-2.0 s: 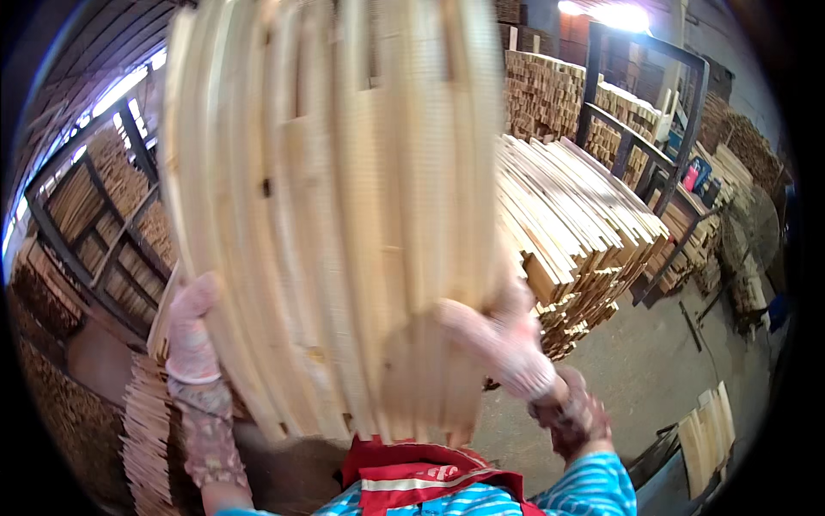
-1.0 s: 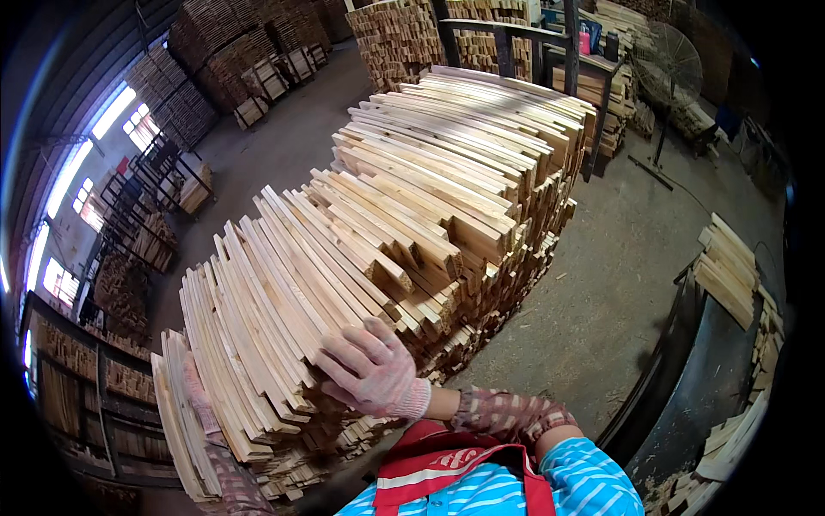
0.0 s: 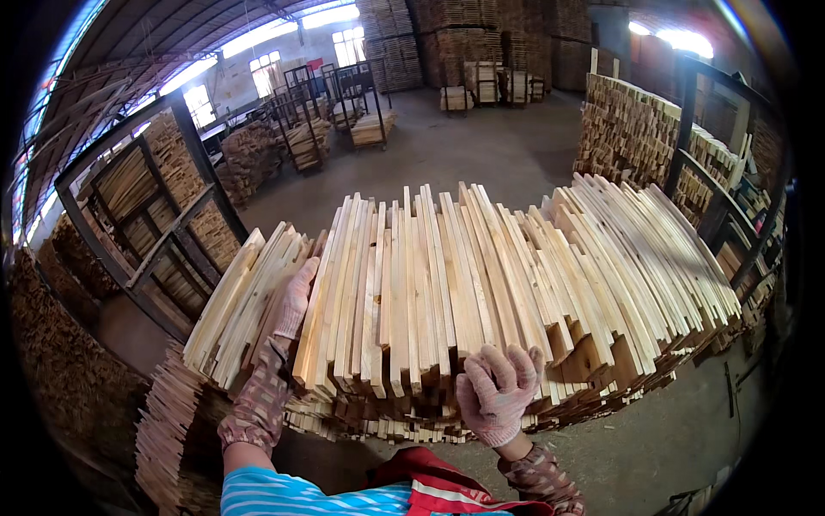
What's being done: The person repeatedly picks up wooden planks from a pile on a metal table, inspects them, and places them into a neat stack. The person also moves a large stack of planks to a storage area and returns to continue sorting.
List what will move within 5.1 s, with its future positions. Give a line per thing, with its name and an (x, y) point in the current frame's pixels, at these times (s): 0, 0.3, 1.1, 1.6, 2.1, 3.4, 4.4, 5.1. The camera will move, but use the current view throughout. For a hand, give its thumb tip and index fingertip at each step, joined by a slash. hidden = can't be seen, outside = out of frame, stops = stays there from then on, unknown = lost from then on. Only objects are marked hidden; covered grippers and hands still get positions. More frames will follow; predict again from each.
left hand: (320, 274)/(317, 259) (342, 284)/(329, 268) (566, 311)/(599, 279) unknown
right hand: (467, 379)/(468, 365) (461, 388)/(472, 369) (598, 445)/(620, 430) unknown

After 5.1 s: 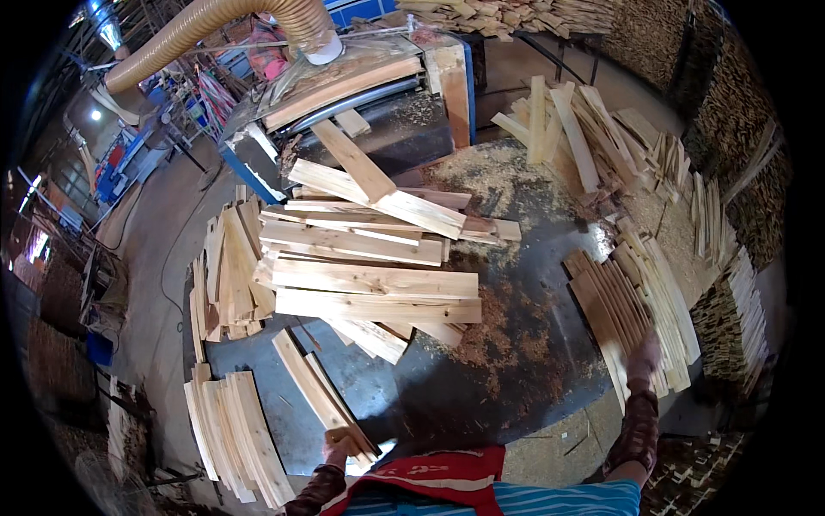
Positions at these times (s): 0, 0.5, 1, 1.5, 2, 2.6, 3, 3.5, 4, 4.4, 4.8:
pale wooden plank: (340, 402) (340, 402) (340, 402) (340, 402) (340, 402) (340, 402) (340, 402) (340, 402) (340, 402) (323, 405) (307, 408)
pale wooden plank: (376, 199) (376, 199) (376, 199) (346, 210) (317, 290) (319, 308) (325, 314) (313, 314) (303, 353) (289, 373) (306, 371)
pale wooden plank: (353, 160) (327, 158) (314, 243) (301, 302) (318, 298) (285, 308) (297, 316) (279, 320) (271, 368) (250, 388) (263, 396)
pale wooden plank: (352, 123) (352, 123) (352, 123) (352, 123) (352, 123) (318, 257) (339, 331) (330, 322) (321, 368) (304, 379) (315, 364)
pale wooden plank: hidden hidden (313, 126) (313, 126) (313, 126) (313, 126) (313, 126) (324, 218) (359, 277) (253, 228) (212, 256)
left hand: (350, 437)/(336, 431) (354, 426)/(316, 415) (360, 329)/(355, 309) (340, 363)/(356, 349) (364, 351)/(375, 339) (337, 355)/(364, 342) (363, 394)/(371, 376) (353, 373)/(368, 365) (333, 413)/(352, 403) (319, 421)/(342, 409) (336, 411)/(350, 400)
right hand: (642, 341)/(647, 335) (361, 218)/(378, 178) (370, 348)/(365, 321) (418, 246)/(423, 227) (372, 356)/(374, 331) (368, 350)/(386, 309) (381, 240)/(390, 209) (389, 281)/(391, 240) (416, 354)/(426, 309) (249, 288)/(264, 244) (324, 384)/(329, 338)

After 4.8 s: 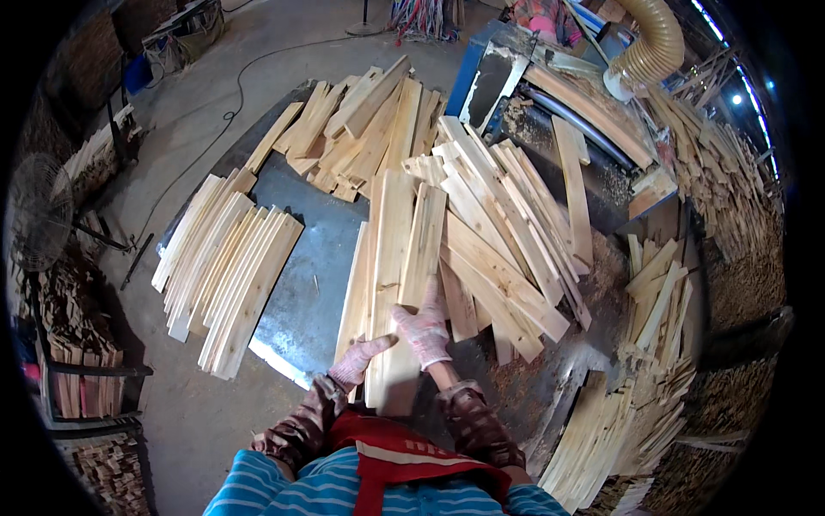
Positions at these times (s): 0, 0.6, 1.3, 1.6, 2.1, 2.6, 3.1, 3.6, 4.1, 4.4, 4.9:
pale wooden plank: (338, 298) (314, 289) (307, 300) (336, 311) (317, 302) (261, 279) (279, 297) (279, 297) (279, 297) hidden hidden
pale wooden plank: (353, 297) (303, 255) (380, 301) (375, 311) (326, 305) (270, 285) (287, 302) (287, 302) (287, 302) hidden hidden
pale wooden plank: (389, 284) (353, 318) (357, 315) (357, 315) (357, 315) (357, 315) (357, 315) (357, 315) (357, 315) (357, 315) hidden
pale wooden plank: (374, 290) (345, 324) hidden hidden hidden hidden hidden hidden hidden hidden hidden
pale wooden plank: (415, 290) (374, 319) (369, 318) (369, 318) (369, 318) (369, 318) (369, 318) (369, 318) (369, 318) (369, 318) hidden
pale wooden plank: (500, 273) (500, 273) (500, 273) (500, 273) (500, 273) (491, 271) (410, 270) (411, 278) (337, 310) (270, 292) (292, 309)
pale wooden plank: hidden hidden hidden hidden hidden hidden (482, 265) (472, 255) (453, 312) (447, 303) (403, 296)
left hand: (387, 341)/(394, 336) (317, 325)/(316, 318) (290, 311)/(319, 318) (333, 325)/(337, 323) (311, 317)/(320, 320) (241, 321)/(232, 317) (409, 323)/(404, 303) (376, 277)/(417, 284) (325, 298)/(331, 290) (254, 314)/(244, 308) (393, 310)/(396, 301)
right hand: (397, 309)/(436, 276) (360, 326)/(387, 305) (402, 307)/(368, 310) (390, 318)/(364, 322) (313, 342)/(317, 337) (504, 304)/(531, 283) (410, 342)/(423, 329) (468, 321)/(498, 307) (457, 326)/(458, 315) (451, 321)/(445, 316) (401, 335)/(399, 329)

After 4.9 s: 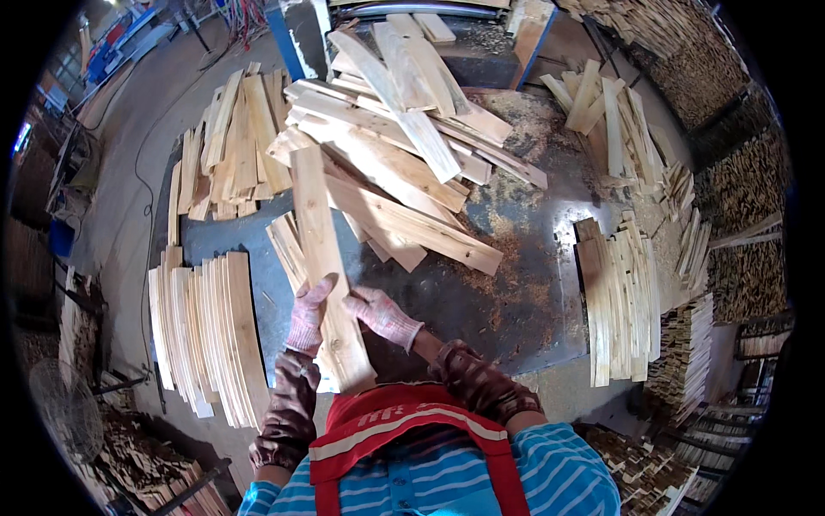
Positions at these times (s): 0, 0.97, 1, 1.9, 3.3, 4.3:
pale wooden plank: (329, 264) (290, 272) (292, 271) (311, 292) stops
wooden plank with dark knot: (410, 222) (308, 260) (306, 258) (324, 240) (231, 315) (235, 141)
pale wooden plank: hidden (338, 190) (338, 187) hidden (363, 246) (276, 291)
pale wooden plank: (404, 67) (404, 67) (404, 67) (404, 67) (404, 67) (385, 79)
left hand: (326, 282)/(331, 272) (317, 274)/(333, 265) (315, 273)/(331, 263) (344, 276)/(340, 260) (198, 307)/(205, 301) (278, 322)/(276, 312)
right hand: (349, 299)/(348, 294) (372, 278)/(381, 245) (383, 273)/(392, 237) (375, 323)/(389, 289) (418, 305)/(425, 294) (381, 153)/(409, 123)

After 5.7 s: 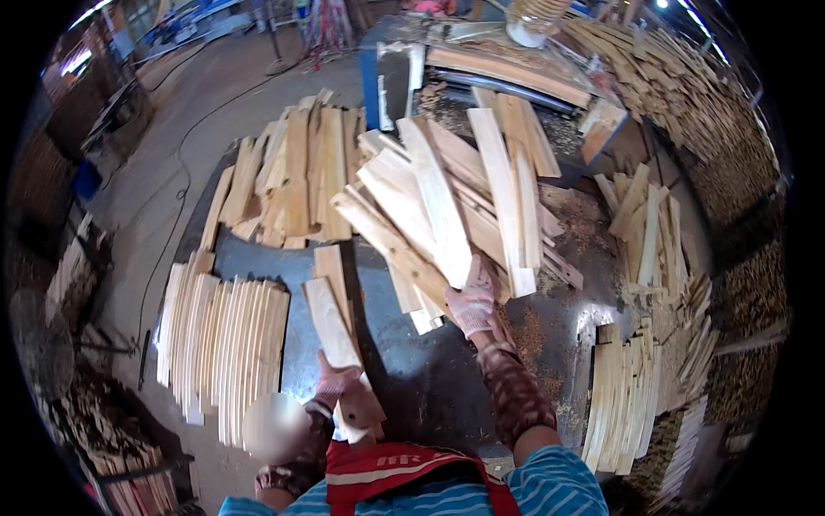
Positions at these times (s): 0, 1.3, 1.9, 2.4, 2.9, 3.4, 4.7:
pale wooden plank: (276, 355) (274, 353) (277, 365) (370, 282) (308, 167) stops
pale wooden plank: (339, 346) (367, 383) (367, 383) hidden hidden hidden hidden
pale wooden plank: (436, 200) (383, 360) (383, 360) hidden hidden hidden hidden
pale wooden plank: (503, 200) (503, 200) (503, 200) (503, 200) (503, 200) (440, 302) (287, 337)
pale wooden plank: hidden (447, 270) (439, 278) (454, 284) (521, 313) (548, 327) (600, 406)
pale wooden plank: hidden (485, 161) (485, 161) (485, 161) (485, 161) (485, 161) (469, 177)
left hand: (359, 369)/(332, 347) (298, 387)/(271, 361) (285, 372)/(284, 367) (387, 302)/(393, 293) (454, 331)/(446, 318) (447, 327)/(448, 325) (280, 351)/(275, 351)
right hand: (448, 290)/(480, 257) (418, 423)/(422, 410) (505, 328)/(519, 314) (481, 355)/(487, 342) (498, 365)/(499, 342) (526, 365)/(520, 355) (461, 267)/(484, 239)

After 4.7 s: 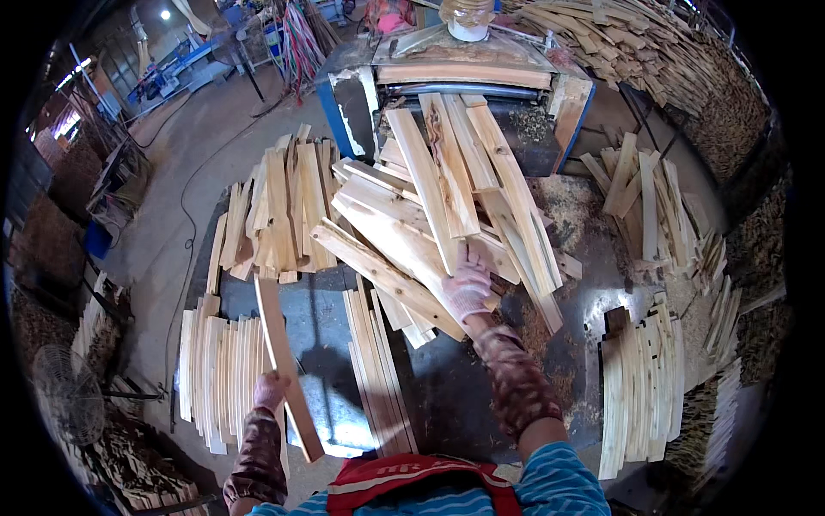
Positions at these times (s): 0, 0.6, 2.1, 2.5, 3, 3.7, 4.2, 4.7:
pale wooden plank: (289, 368) hidden (273, 388) (273, 388) hidden hidden hidden hidden
pale wooden plank: (424, 188) (417, 263) (302, 354) (286, 384) stops
wooden plank with dark streak: (449, 165) (449, 165) (443, 169) (423, 234) (311, 335) hidden hidden hidden
knotty wooden plank with split: (514, 191) (514, 191) (514, 191) (514, 191) (514, 191) (496, 327) (371, 275) (366, 280)
pale wooden plank: (470, 142) (470, 142) (470, 142) (470, 142) (470, 142) (470, 142) (451, 172) (451, 273)
left hand: (285, 381)/(282, 382) (381, 343)/(367, 317) (309, 396)/(299, 384) (290, 404)/(267, 391) (330, 373)/(327, 364) (393, 373)/(396, 354) (385, 357)/(396, 356) (374, 352)/(381, 347)
right hand: (442, 277)/(460, 245) (396, 374)/(402, 350) (438, 261)/(470, 226) (433, 328)/(454, 297) (469, 322)/(505, 294) (449, 360)/(437, 341) (457, 262)/(479, 227) (448, 373)/(475, 335)

